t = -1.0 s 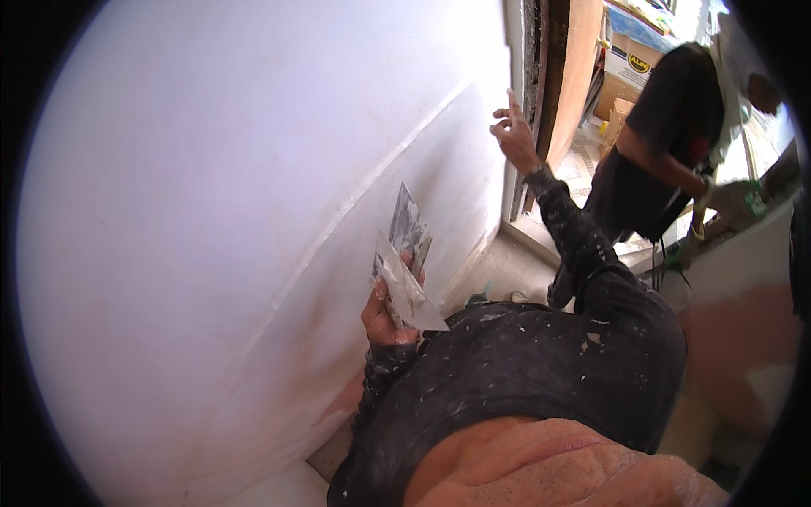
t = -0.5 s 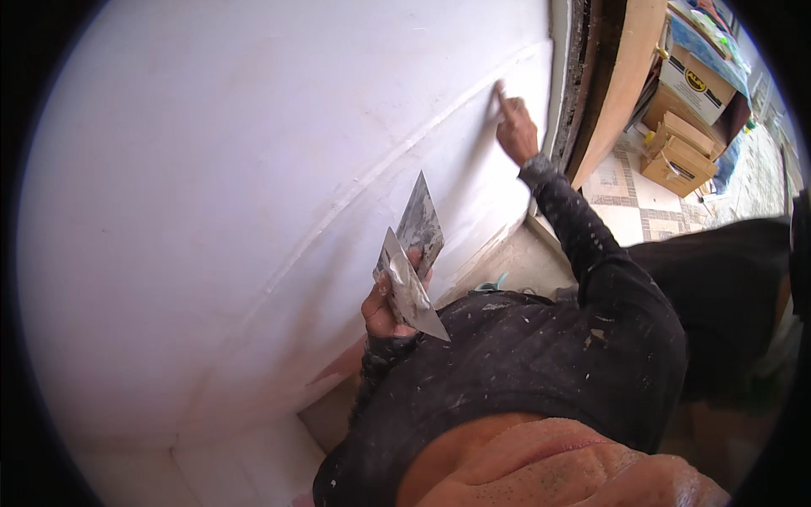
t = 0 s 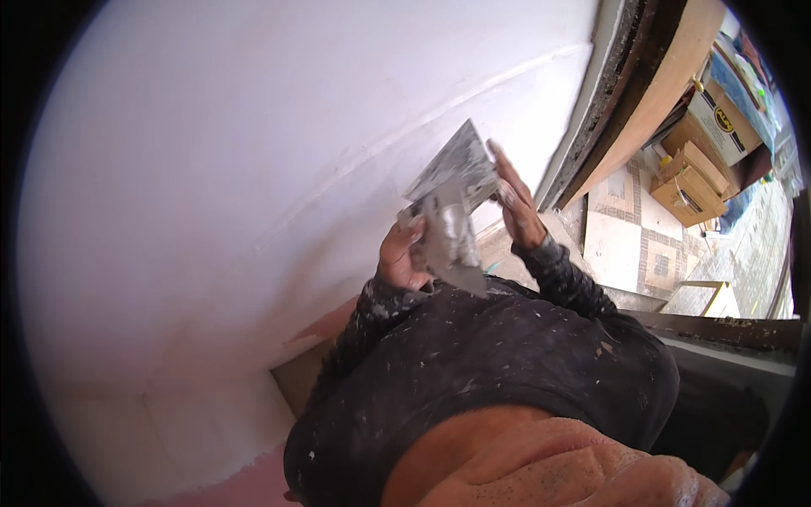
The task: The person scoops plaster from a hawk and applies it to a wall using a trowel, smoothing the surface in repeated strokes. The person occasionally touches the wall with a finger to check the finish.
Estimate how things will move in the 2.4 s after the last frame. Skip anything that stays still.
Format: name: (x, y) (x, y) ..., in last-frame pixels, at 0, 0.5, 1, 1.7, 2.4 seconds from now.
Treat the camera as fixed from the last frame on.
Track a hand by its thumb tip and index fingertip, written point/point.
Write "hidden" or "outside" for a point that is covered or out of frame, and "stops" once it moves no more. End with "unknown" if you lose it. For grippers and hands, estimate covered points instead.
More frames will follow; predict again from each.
plaster-loaded metal scraper blade: (452, 238) (450, 241) (433, 248) (442, 246) (430, 245)
dark smeared metal scraper blade: (459, 169) (592, 72) (575, 78) (452, 186) (449, 202)
left hand: (415, 218)/(440, 194) (426, 220)/(452, 199) (409, 233)/(436, 220) (416, 234)/(430, 222) (407, 237)/(424, 221)
right hand: (497, 186)/(496, 146) (582, 86)/(592, 75) (563, 94)/(574, 74) (456, 214)/(451, 204) (547, 69)/(549, 66)

